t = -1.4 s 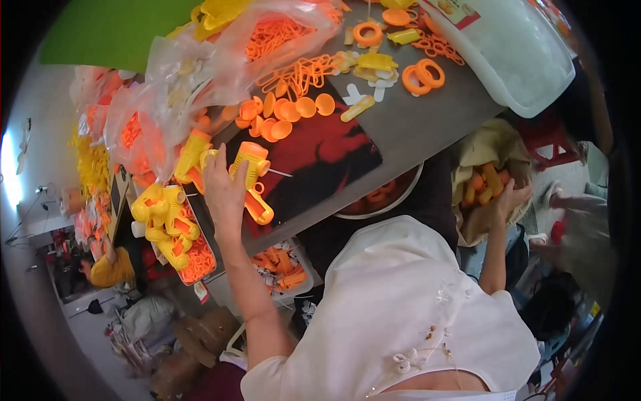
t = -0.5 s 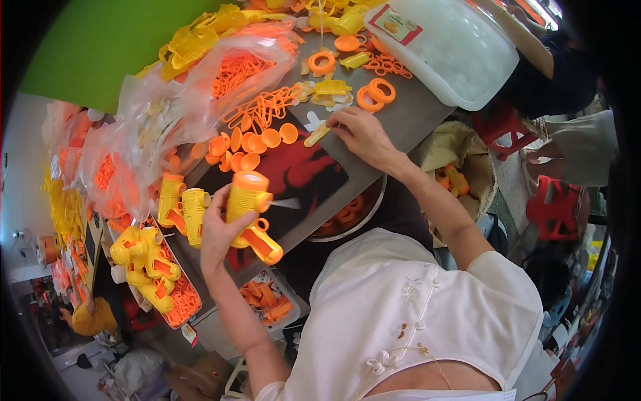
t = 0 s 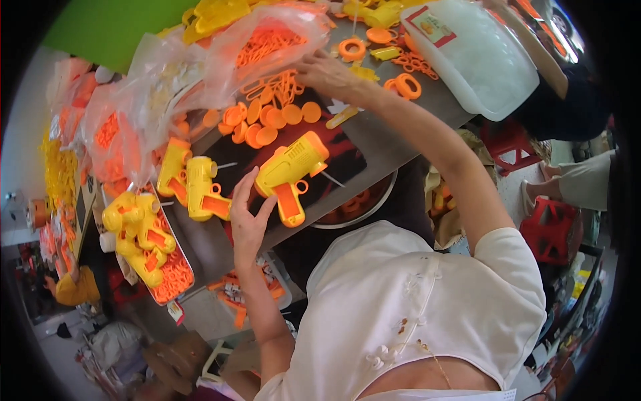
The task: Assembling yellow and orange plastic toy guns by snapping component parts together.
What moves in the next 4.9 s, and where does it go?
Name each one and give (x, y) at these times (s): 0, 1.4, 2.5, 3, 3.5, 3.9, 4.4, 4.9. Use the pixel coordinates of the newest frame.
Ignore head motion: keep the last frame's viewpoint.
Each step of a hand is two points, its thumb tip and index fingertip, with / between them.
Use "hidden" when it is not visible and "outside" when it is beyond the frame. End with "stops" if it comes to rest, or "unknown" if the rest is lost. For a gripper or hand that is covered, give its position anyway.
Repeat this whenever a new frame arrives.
yellow and orange toy gun: (288, 172) (302, 164) (307, 163) (307, 158) (305, 161) stops
yellow oblong sticker: (342, 117) (339, 119) (351, 169) (342, 158) (332, 146) (302, 155) (293, 164) (295, 163)
left hand: (277, 200)/(256, 169) (277, 176)/(269, 165) (295, 172)/(286, 162) (291, 171)/(282, 161) (288, 174)/(279, 163) (291, 173)/(282, 163) stops
right hand: (308, 82)/(302, 81) (345, 118)/(345, 111) (329, 131)/(327, 124) (351, 175)/(334, 172) (347, 143)/(349, 141) (315, 150)/(325, 144) (317, 156)/(310, 144) (304, 148)/(293, 134)

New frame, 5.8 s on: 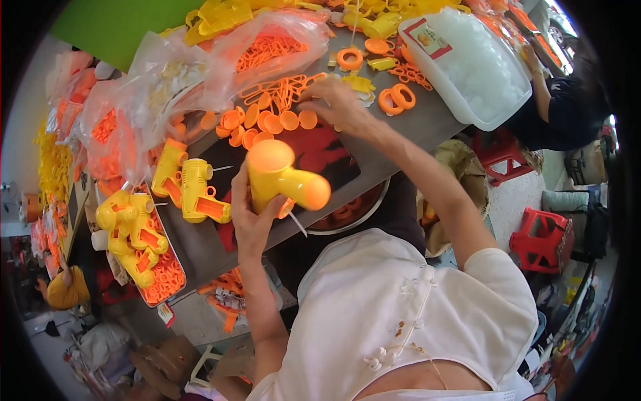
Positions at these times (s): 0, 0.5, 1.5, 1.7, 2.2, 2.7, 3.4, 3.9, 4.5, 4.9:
yellow and orange toy gun: (280, 180) (289, 172) (293, 168) (292, 169) (298, 163) (303, 161) stops
yellow oblong sticker: hidden hidden hidden hidden (345, 94) (329, 134) (296, 156) (297, 156) (295, 159) hidden
left hand: (285, 196)/(253, 161) (257, 166)/(259, 156) (280, 169)/(268, 160) (280, 169)/(268, 160) (287, 165)/(272, 148) (292, 171)/(283, 161) stops
right hand: (302, 112)/(302, 104) (289, 140)/(288, 137) (351, 124)/(349, 115) (343, 129)/(340, 119) (350, 103)/(351, 100) (337, 129)/(345, 130) (313, 145)/(321, 143) (314, 147)/(319, 140) (305, 144)/(296, 133) (304, 160)/(298, 145)

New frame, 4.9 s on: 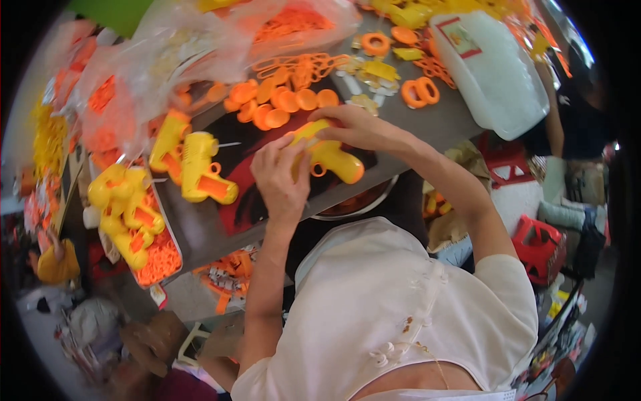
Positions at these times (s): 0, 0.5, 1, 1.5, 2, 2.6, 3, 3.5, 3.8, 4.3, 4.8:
yellow and orange toy gun: (319, 147) (453, 203) hidden hidden hidden hidden hidden hidden hidden hidden hidden
yellow and orange toy gun: (202, 169) (198, 166) (197, 168) (287, 151) (307, 143) (300, 138) (299, 137) (346, 181) (329, 180) (262, 201) (252, 220)
large orange ring: (427, 90) (427, 90) (427, 90) (404, 81) (326, 122) (309, 115) (309, 114) (272, 136) (253, 148) (227, 166) (215, 197)
left hand: (308, 154)/(302, 143) (198, 160)/(173, 150) (203, 162)/(172, 147) (292, 166)/(255, 118) (325, 162)/(296, 117) (322, 153)/(291, 114) (320, 152)/(288, 97) (346, 194)/(359, 154) (337, 185)/(331, 137) (222, 194)/(248, 166) (204, 226)/(230, 184)
right hand: (320, 143)/(313, 126) (464, 205)/(464, 183) (465, 151)/(471, 145) (403, 104)/(408, 90) (338, 144)/(312, 103) (319, 129)/(303, 96) (314, 130)/(306, 97) (346, 145)/(328, 153) (311, 136)/(306, 145) (379, 28)/(376, 26) (359, 15)/(360, 14)

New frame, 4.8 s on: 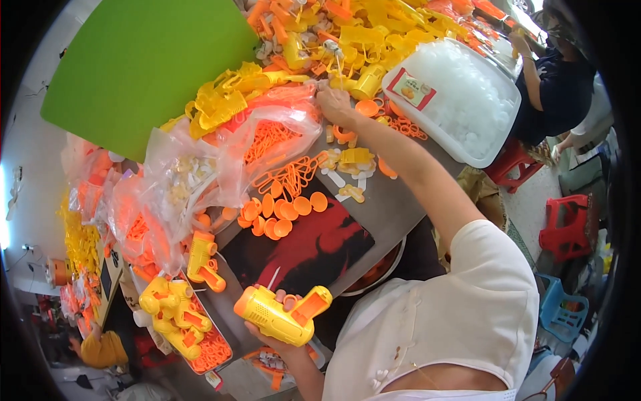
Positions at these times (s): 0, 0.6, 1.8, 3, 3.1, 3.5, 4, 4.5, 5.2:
yellow and orange toy gun: (278, 315) (274, 253) (284, 271) (271, 265) (270, 263) (308, 246) (319, 253) (337, 262) (288, 269)
large orange ring: (245, 302) (243, 247) hidden hidden hidden hidden hidden hidden hidden
orange domed cap: hidden hidden hidden hidden hidden (307, 198) (321, 239) (303, 249) (279, 262)
small orange clip piece: hidden (299, 260) (286, 277) hidden hidden hidden hidden hidden hidden
left hand: (242, 325)/(255, 290) (255, 262)/(244, 242) (299, 274)/(275, 250) (288, 272)/(259, 260) (289, 272)/(260, 259) (325, 255)/(292, 239) (336, 252)/(306, 231) (352, 260)/(336, 236) (306, 273)/(257, 261)
right hand: (320, 102)/(321, 100) (311, 264)/(304, 256) (298, 287)/(283, 250) (360, 113)/(361, 112) (360, 111)/(361, 110) (315, 174)/(309, 181) (310, 221)/(308, 217) (310, 247)/(314, 243) (308, 215)/(313, 212)

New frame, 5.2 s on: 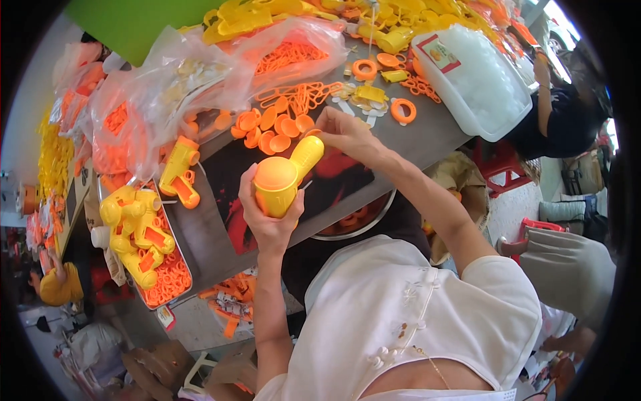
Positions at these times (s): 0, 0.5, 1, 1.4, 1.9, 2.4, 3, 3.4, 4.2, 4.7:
yellow and orange toy gun: (282, 183) (292, 179) (319, 189) (336, 198) (277, 210) (274, 224) (297, 190) (296, 187) (300, 177) (308, 179)
large orange ring: hidden hidden (329, 242) (285, 217) (238, 190) (238, 207) (263, 167) (271, 162) (283, 156) (327, 150)
orange domed cap: (274, 173) (281, 169) (299, 173) (342, 205) (302, 235) (299, 249) hidden hidden hidden hidden
small orange oval cap: (312, 133) (332, 142) (356, 154) (340, 174) (324, 194) (322, 211) (357, 184) (358, 193) (352, 219) (339, 220)
small orange ring: hidden hidden hidden hidden hidden hidden (319, 140) (305, 157) (322, 172) (331, 180)
left hand: (300, 193)/(250, 167) (309, 191)/(262, 159) (325, 195)/(281, 164) (339, 219)/(328, 174) (255, 197)/(256, 188) (251, 214)/(244, 201) (293, 179)/(256, 159) (300, 178)/(261, 155) (312, 163)/(272, 146) (338, 186)/(323, 134)
right hand: (314, 135)/(319, 135) (333, 139)/(318, 135) (321, 116)/(303, 151) (350, 154)/(353, 172) (362, 111)/(358, 98) (386, 66)/(384, 63) (329, 142)/(316, 127) (316, 171)/(302, 146) (316, 168)/(300, 151) (333, 100)/(325, 95)

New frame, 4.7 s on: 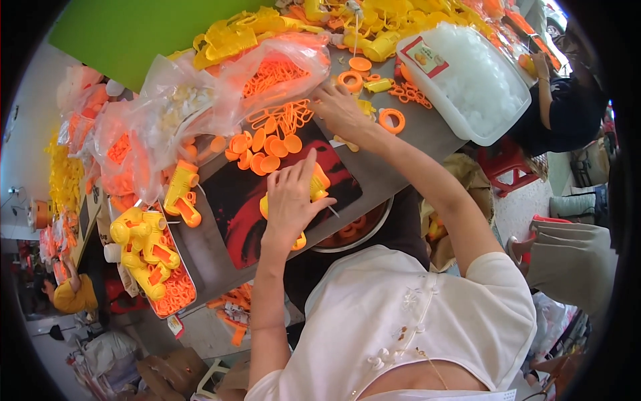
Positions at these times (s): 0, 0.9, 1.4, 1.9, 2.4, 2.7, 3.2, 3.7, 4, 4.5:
yellow and orange toy gun: (298, 195) (297, 203) (305, 188) (307, 184) (311, 180) (309, 183) (306, 189) stops
large orange ring: (316, 166) (324, 164) (328, 163) (331, 159) hidden hidden hidden hidden hidden hidden
small orange oval cap: (329, 234) (312, 235) (310, 238) (313, 234) stops
small orange ring: (320, 195) (327, 189) (330, 186) (333, 183) (336, 179) (335, 179) hidden hidden hidden hidden
yellow oblong sticker: hidden hidden hidden hidden (330, 152) (317, 167) (301, 181) (299, 182) (297, 184) hidden
left hand: (328, 200)/(310, 152) (292, 203)/(278, 184) (282, 197)/(275, 184) (286, 195)/(279, 184) (293, 193)/(287, 183) (294, 193)/(286, 183) (296, 192)/(290, 186) (299, 194)/(290, 184) (298, 194)/(290, 184) (298, 197)/(299, 186)
right hand: (322, 115)/(314, 110) (289, 190)/(290, 186) (331, 142)/(331, 137) (346, 135)/(353, 128) (343, 147)/(345, 143) (327, 160)/(329, 153) (314, 169)/(314, 162) (318, 193)/(299, 191) (324, 186)/(304, 178) (308, 172)/(302, 155)

